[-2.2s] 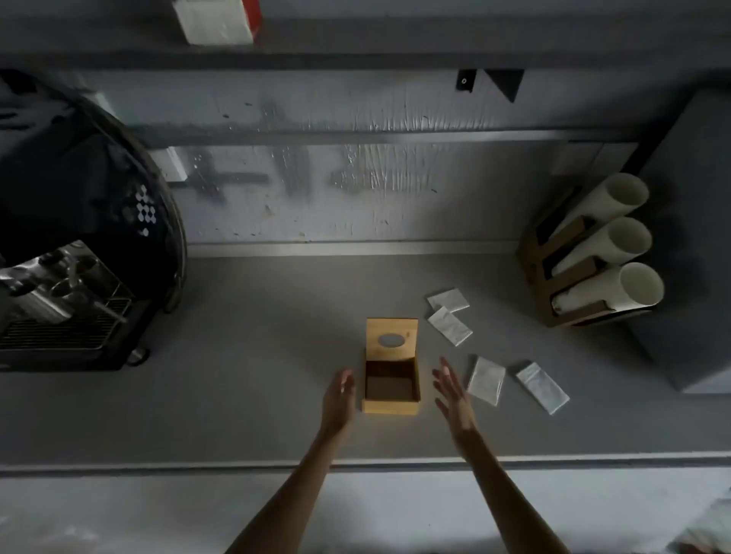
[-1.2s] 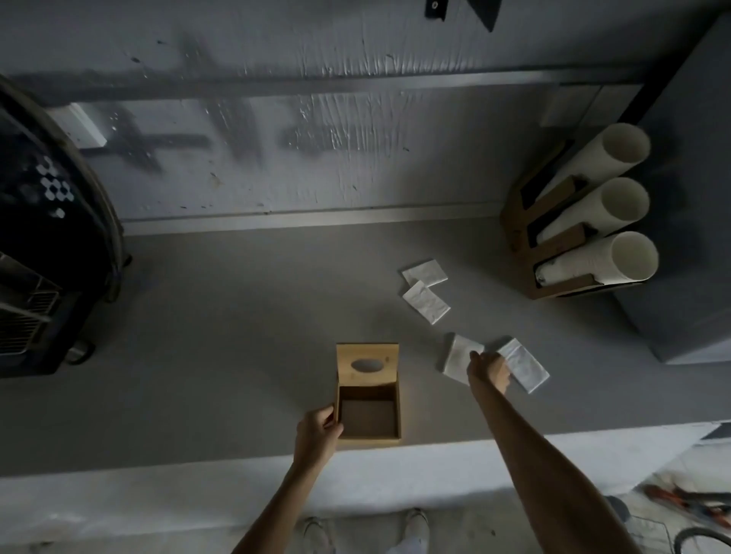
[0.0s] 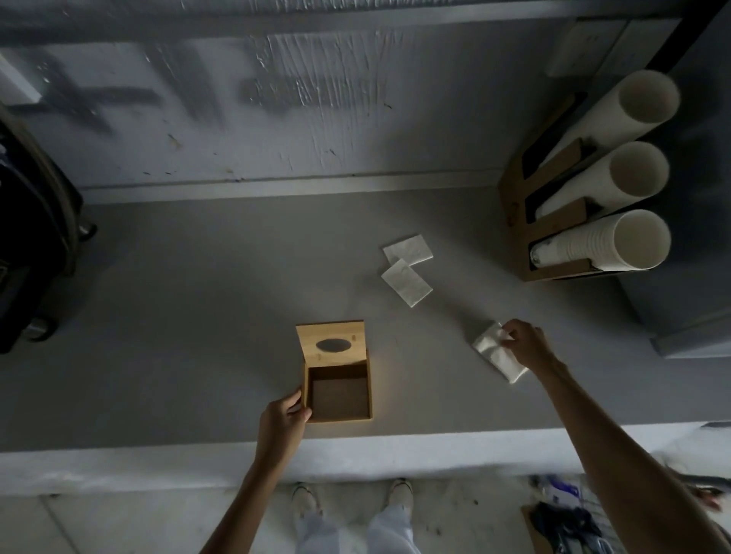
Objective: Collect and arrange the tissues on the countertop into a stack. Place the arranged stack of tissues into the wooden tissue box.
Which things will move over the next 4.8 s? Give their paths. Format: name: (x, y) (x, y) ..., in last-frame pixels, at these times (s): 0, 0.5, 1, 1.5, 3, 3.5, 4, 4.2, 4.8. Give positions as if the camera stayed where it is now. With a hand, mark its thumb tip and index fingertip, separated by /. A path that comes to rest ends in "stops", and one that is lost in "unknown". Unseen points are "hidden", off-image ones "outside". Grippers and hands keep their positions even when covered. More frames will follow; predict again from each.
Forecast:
folded white tissue: (497, 347) (499, 350) (410, 279) (404, 286) (414, 273) (415, 400) (471, 420) (480, 417) (461, 412)
left hand: (307, 409)/(298, 388) (308, 410)/(298, 389) (309, 410)/(300, 387) (308, 410)/(297, 389) (309, 411)/(298, 391) (303, 415)/(294, 403) (461, 438)/(441, 411) (456, 410)/(450, 400) (452, 407)/(435, 385)
right hand: (500, 347)/(504, 337) (501, 344)/(508, 335) (418, 278)/(419, 262) (399, 282)/(413, 270) (418, 275)/(415, 259) (413, 390)/(414, 372) (463, 416)/(450, 401) (481, 423)/(483, 402) (469, 408)/(469, 386)

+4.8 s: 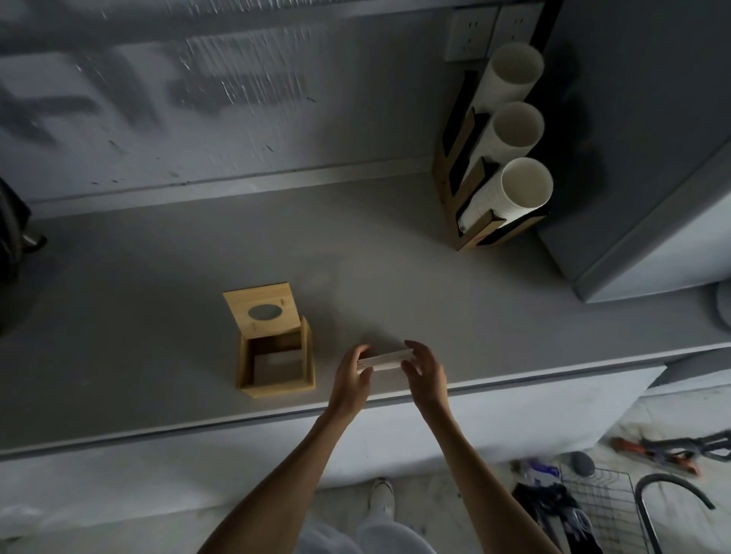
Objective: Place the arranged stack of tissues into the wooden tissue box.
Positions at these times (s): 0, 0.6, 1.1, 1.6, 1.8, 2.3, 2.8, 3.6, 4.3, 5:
folded white tissue: (386, 360) (389, 360) (385, 360) (384, 361) (386, 365) (389, 358) (379, 349) (267, 356) (273, 365) (275, 367)
left hand: (381, 360)/(372, 347) (379, 351)/(377, 351) (372, 363)/(371, 347) (365, 362)/(370, 350) (365, 364)/(368, 353) (368, 357)/(367, 356) (353, 350)/(354, 341) (240, 350)/(247, 340) (248, 360)/(252, 329) (260, 362)/(260, 364)
right hand: (404, 365)/(403, 344) (402, 367)/(398, 352) (400, 366)/(405, 340) (404, 368)/(397, 353) (408, 368)/(400, 357) (412, 360)/(411, 351) (408, 351)/(405, 338) (285, 336)/(286, 334) (284, 348)/(285, 339) (285, 362)/(288, 354)

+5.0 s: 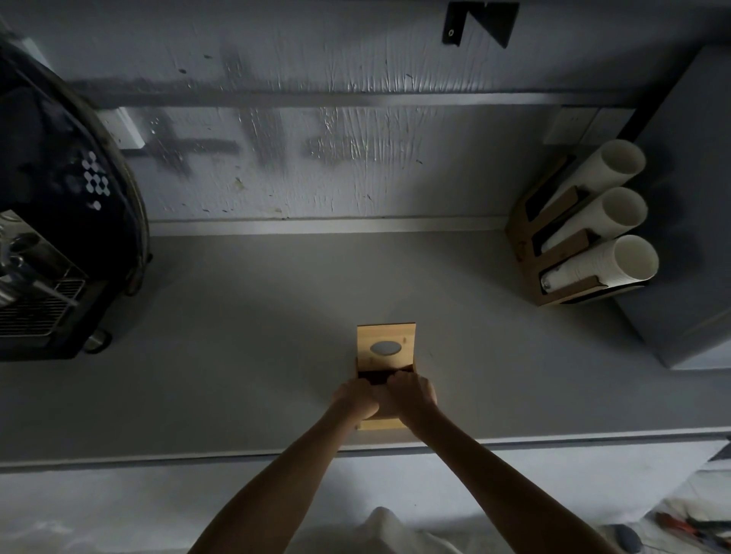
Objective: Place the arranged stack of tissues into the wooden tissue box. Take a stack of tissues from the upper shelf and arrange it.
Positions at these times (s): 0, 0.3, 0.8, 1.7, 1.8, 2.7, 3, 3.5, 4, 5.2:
left hand: (372, 395)/(367, 397) (377, 391)/(369, 395) (369, 401)/(364, 396) (361, 396)/(358, 391) (361, 395)/(358, 390) (370, 387)/(374, 382) (386, 366)/(391, 370) unknown
right hand: (397, 398)/(397, 390) (377, 398)/(381, 394) (371, 413)/(370, 400) (406, 385)/(411, 377) (410, 392)/(416, 381) (410, 380)/(399, 380) (387, 366)/(375, 376) (389, 368)/(388, 377) (420, 360)/(409, 382) (429, 389)/(418, 395)

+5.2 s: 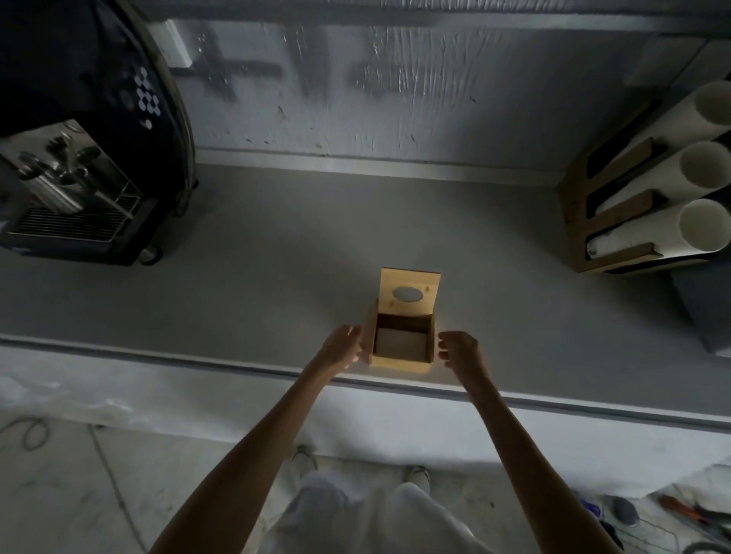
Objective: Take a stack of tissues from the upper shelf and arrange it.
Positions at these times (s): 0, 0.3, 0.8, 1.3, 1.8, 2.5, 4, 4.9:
thick stack of white tissues: hidden hidden outside outside outside outside outside (531, 339)
left hand: (360, 323)/(366, 338) (303, 235)/(289, 262) outside outside outside outside outside (522, 347)/(521, 324)
right hand: (445, 334)/(433, 337) (392, 266)/(373, 265) outside outside outside outside outside (551, 358)/(555, 329)

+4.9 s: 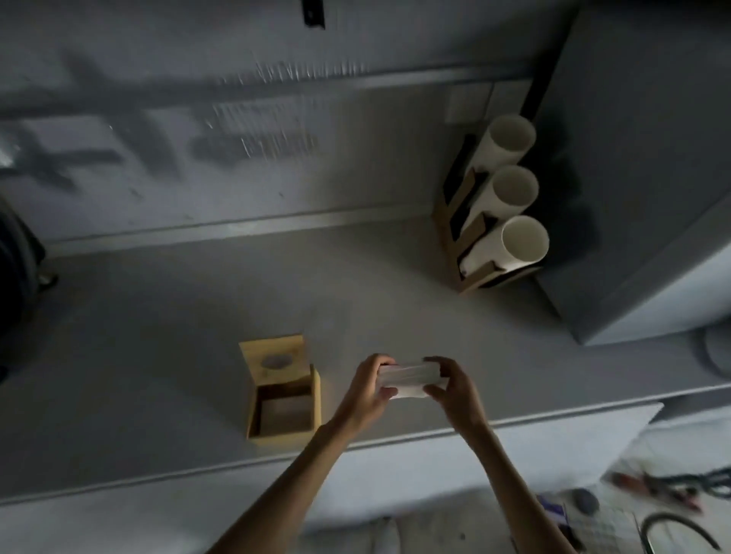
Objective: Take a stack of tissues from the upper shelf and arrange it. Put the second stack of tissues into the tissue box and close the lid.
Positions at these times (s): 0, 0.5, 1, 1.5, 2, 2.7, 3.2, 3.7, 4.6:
thick stack of white tissues: (409, 379) (402, 405) (401, 404) (406, 411) (404, 414) (401, 412) (399, 411) (407, 418) (295, 429)
left hand: (397, 392)/(393, 367) (398, 423)/(383, 382) (387, 429)/(383, 383) (383, 421)/(390, 395) (379, 425)/(387, 399) (379, 426)/(380, 390) (371, 434)/(373, 388) (384, 424)/(386, 410) (260, 434)/(265, 425)
right hand: (428, 396)/(426, 365) (413, 423)/(424, 386) (421, 435)/(432, 384) (422, 423)/(417, 396) (423, 427)/(417, 398) (423, 428)/(421, 391) (417, 436)/(427, 394) (427, 417)/(426, 406) (316, 431)/(316, 417)

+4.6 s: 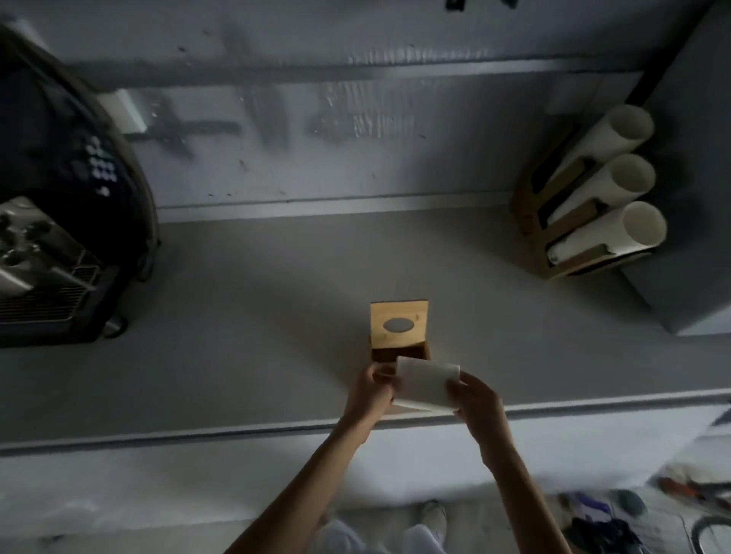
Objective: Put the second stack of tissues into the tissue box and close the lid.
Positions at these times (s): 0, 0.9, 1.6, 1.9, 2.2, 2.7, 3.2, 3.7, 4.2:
thick stack of white tissues: (426, 384) (402, 368) (389, 371) (384, 368) (399, 375) (403, 377) (398, 378) (401, 375) (403, 373)
left hand: (398, 385)/(401, 377) (374, 369)/(376, 365) (376, 384)/(378, 378) (378, 383)/(380, 380) (383, 374)/(379, 379) (381, 371)/(380, 374) (375, 379)/(380, 387) (383, 371)/(384, 355) (383, 379)/(384, 353)
right hand: (450, 385)/(447, 374) (423, 358)/(424, 353) (392, 374)/(389, 358) (382, 374)/(392, 366) (391, 363)/(392, 360) (407, 371)/(403, 367) (403, 370)/(391, 361) (421, 373)/(415, 362) (436, 382)/(419, 360)

